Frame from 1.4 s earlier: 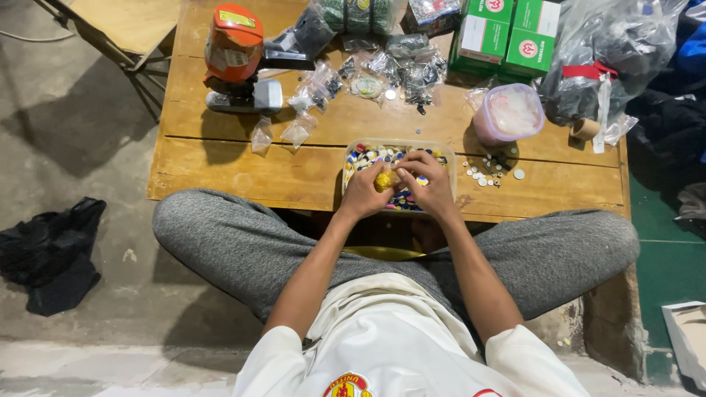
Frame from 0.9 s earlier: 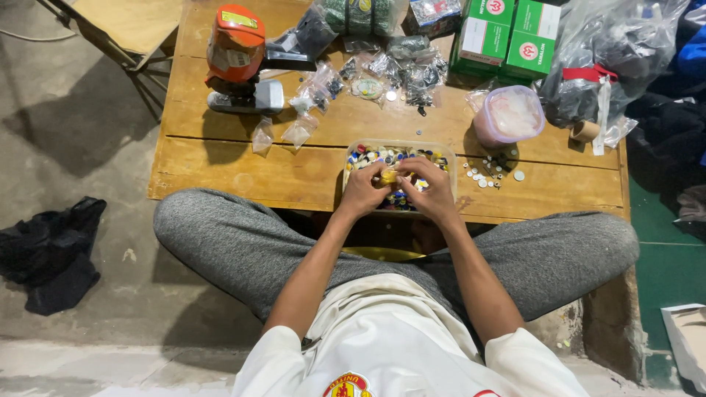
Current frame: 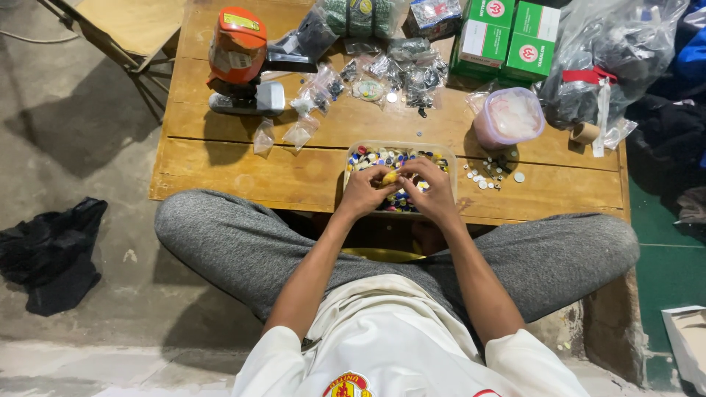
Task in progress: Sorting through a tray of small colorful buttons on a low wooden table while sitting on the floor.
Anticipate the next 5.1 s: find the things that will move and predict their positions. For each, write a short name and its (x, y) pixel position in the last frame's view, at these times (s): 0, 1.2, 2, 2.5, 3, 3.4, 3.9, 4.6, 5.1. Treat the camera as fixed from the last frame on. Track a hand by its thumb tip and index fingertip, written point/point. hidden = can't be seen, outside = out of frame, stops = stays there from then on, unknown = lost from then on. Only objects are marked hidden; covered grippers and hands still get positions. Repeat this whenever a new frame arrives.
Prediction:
right hand: (398, 176)/(397, 171) (403, 175)/(399, 169) (403, 174)/(400, 170) (401, 174)/(397, 169) (404, 170)/(398, 165) (429, 248)/(428, 244) (463, 240)/(452, 246) (517, 353)/(482, 350) outside/(309, 386)

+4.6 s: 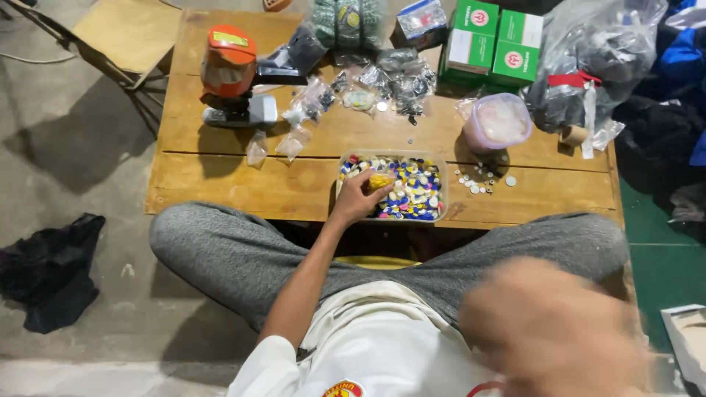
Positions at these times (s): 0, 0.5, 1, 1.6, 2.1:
right hand: (480, 364)/(455, 361) outside outside (404, 204)/(407, 188) (405, 190)/(400, 176)

